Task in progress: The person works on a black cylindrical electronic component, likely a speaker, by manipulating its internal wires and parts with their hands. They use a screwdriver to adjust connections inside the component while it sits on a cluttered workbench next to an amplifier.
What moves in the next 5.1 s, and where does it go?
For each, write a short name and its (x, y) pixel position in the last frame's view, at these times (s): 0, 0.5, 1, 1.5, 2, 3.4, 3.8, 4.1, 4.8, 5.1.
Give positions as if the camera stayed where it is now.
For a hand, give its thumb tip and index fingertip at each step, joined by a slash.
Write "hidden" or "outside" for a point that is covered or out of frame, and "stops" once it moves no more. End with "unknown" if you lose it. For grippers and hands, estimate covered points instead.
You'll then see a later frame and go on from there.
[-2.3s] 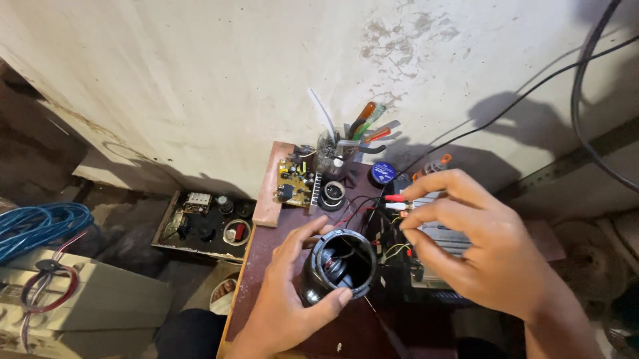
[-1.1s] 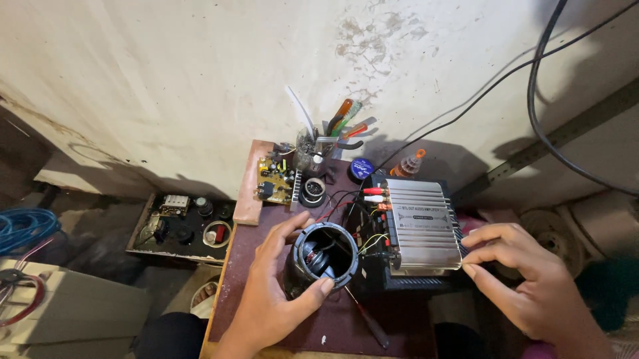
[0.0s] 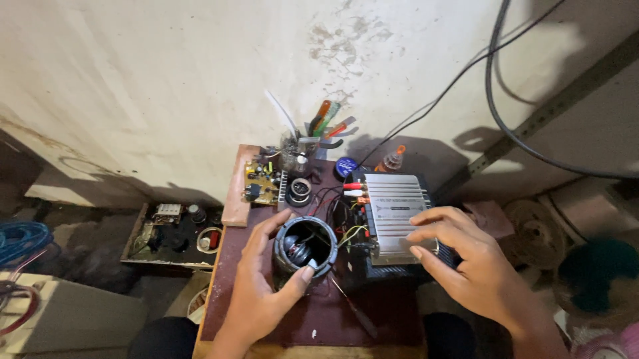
black cylindrical speaker housing: (304, 250) (292, 254) (289, 255) (287, 259) (286, 262) (284, 264) (287, 262) (302, 251) (308, 263) (308, 264)
left hand: (309, 266)/(288, 215) (311, 269)/(283, 212) (312, 270)/(284, 212) (310, 270)/(283, 212) (309, 270)/(282, 213) (308, 268)/(283, 212) (324, 282)/(286, 214) (334, 287)/(291, 212) (343, 296)/(299, 228) (346, 295)/(303, 230)
right hand: (417, 251)/(414, 241) (295, 248)/(302, 242) (300, 247)/(314, 248) (298, 253)/(309, 258) (297, 252)/(312, 258) (295, 252)/(306, 251) (294, 248)/(305, 252) (309, 237)/(309, 229) (321, 259)/(319, 251) (320, 244)/(324, 248)

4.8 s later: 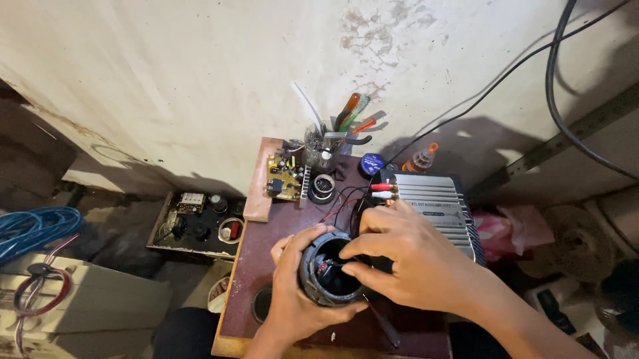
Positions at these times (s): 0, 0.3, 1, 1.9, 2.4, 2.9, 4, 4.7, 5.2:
left hand: (367, 308)/(323, 233) (371, 308)/(327, 235) (370, 306)/(327, 232) (370, 303)/(326, 233) (363, 298)/(327, 232) (361, 295)/(327, 231) (366, 303)/(327, 234) (366, 305)/(326, 236) (364, 298)/(327, 235)
right hand: (346, 268)/(344, 259) (346, 253)/(350, 257) (345, 254)/(349, 257) (336, 343)/(347, 285) (341, 334)/(338, 277) (344, 332)/(336, 282) (337, 331)/(344, 273) (333, 332)/(338, 286) (337, 342)/(333, 285)

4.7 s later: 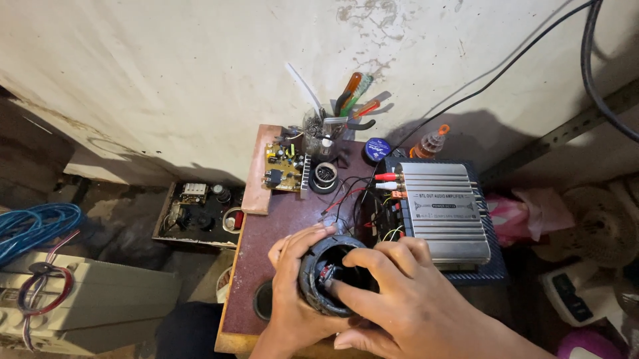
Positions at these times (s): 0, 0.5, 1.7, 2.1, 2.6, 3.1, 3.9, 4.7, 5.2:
left hand: (368, 313)/(323, 236) (366, 304)/(324, 235) (366, 309)/(322, 234) (366, 299)/(322, 234) (363, 299)/(321, 233) (372, 304)/(320, 235) (375, 305)/(326, 239) (365, 302)/(326, 237) (364, 298)/(323, 234)
right hand: (332, 343)/(337, 291) (336, 355)/(332, 289) (331, 358)/(329, 291) outside/(329, 285) outside/(327, 286) (337, 358)/(332, 280) (337, 280)/(356, 295) (342, 270)/(347, 277) (333, 265)/(337, 271)

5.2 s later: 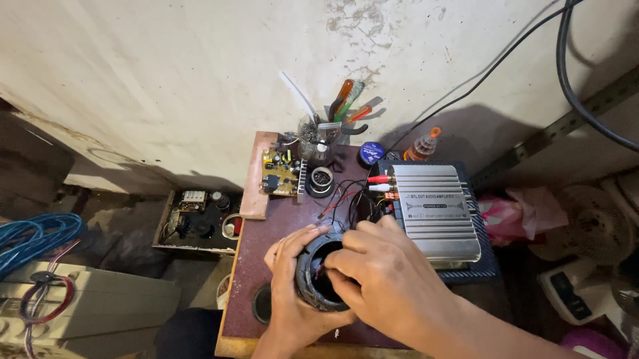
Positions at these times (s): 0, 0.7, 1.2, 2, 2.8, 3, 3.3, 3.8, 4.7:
black cylindrical speaker housing: (319, 274) (311, 275) (320, 254) (325, 283) (322, 283) (321, 285) (323, 286) (321, 290) (319, 275)
left hand: (358, 296)/(317, 235) (361, 299)/(312, 233) (356, 294)/(305, 219) (291, 236)/(311, 239) (301, 242)/(316, 229) (299, 243)/(307, 239) (298, 247)/(305, 245) (335, 263)/(308, 249) (303, 231)/(300, 223)
right hand: (328, 265)/(332, 270) (323, 267)/(344, 275) (399, 256)/(389, 254) (390, 326)/(386, 326) stops

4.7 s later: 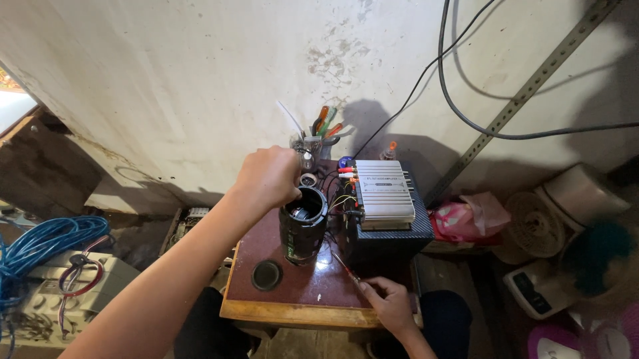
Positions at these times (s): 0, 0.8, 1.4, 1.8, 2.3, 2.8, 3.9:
left hand: (292, 194)/(289, 187) (290, 195)/(287, 193) (289, 194)/(290, 192) (294, 195)/(285, 196) (299, 204)/(301, 211) (290, 190)/(291, 194) (297, 208)/(285, 211)

